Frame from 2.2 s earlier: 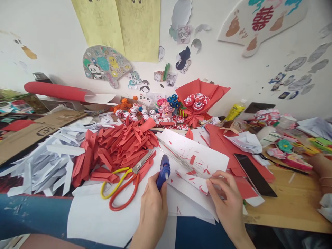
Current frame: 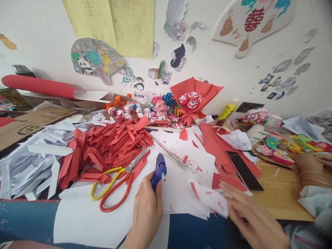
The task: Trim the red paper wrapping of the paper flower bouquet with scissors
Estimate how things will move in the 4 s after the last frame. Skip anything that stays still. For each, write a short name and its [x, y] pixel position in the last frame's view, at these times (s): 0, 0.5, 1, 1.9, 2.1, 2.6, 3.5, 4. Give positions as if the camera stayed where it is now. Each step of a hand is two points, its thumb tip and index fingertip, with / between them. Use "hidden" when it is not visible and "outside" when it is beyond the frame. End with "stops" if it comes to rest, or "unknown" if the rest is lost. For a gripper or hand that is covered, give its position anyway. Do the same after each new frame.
white paper scrap with red bits: [210, 198] [220, 192] [230, 186] [216, 169] [191, 176] [199, 168] [214, 155] [198, 141]

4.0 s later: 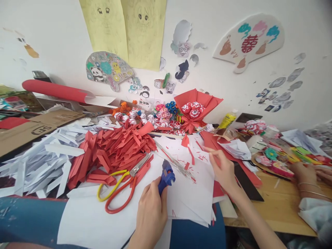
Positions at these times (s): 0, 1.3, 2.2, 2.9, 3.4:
white paper scrap with red bits: [200, 148] [198, 166] [212, 165] [204, 173] [196, 182]
right hand: [209, 158]/[207, 159] [208, 171]/[207, 171] [223, 169]/[223, 172] [215, 172]/[214, 177] [209, 194]/[205, 193]

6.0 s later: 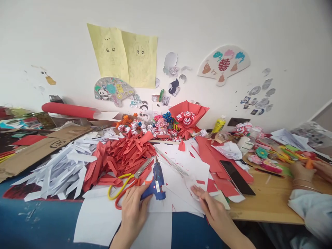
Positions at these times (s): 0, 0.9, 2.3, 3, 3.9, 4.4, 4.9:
blue hot glue gun: [157, 184] [158, 184] [157, 185] [158, 185] [153, 185] stops
white paper scrap with red bits: [193, 190] [193, 177] [189, 175] [191, 172] [191, 165] [166, 186] [197, 156]
left hand: [149, 193]/[149, 185] [148, 193]/[150, 186] [148, 194]/[151, 186] [147, 194]/[150, 187] [144, 194]/[144, 188] stops
right hand: [200, 202]/[193, 195] [205, 185]/[200, 183] [197, 179]/[196, 182] [197, 183]/[193, 180] [194, 166]/[191, 165] [168, 189]/[161, 186] [201, 149]/[201, 154]

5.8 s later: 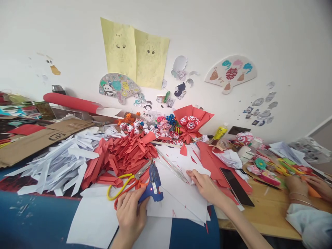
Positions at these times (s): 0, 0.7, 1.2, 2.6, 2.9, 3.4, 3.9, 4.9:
white paper scrap with red bits: [190, 174] [196, 183] [202, 181] [201, 170] stops
right hand: [192, 175]/[191, 178] [202, 183]/[204, 189] [204, 176]/[206, 184] [197, 180]/[197, 183] [220, 205]/[219, 206] [189, 181]/[189, 173] [192, 181]/[187, 175] [193, 187]/[187, 180]

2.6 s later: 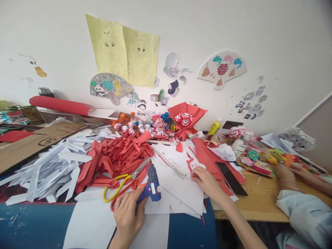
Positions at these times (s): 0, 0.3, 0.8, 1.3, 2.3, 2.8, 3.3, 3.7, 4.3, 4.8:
right hand: [193, 176]/[193, 178] [215, 198]/[214, 199] [185, 177]/[185, 170] [188, 177]/[183, 172] [189, 183]/[183, 177] [191, 182]/[187, 182] [191, 179]/[186, 178] [185, 174]/[184, 177] [194, 176]/[195, 179] [196, 187]/[193, 187]

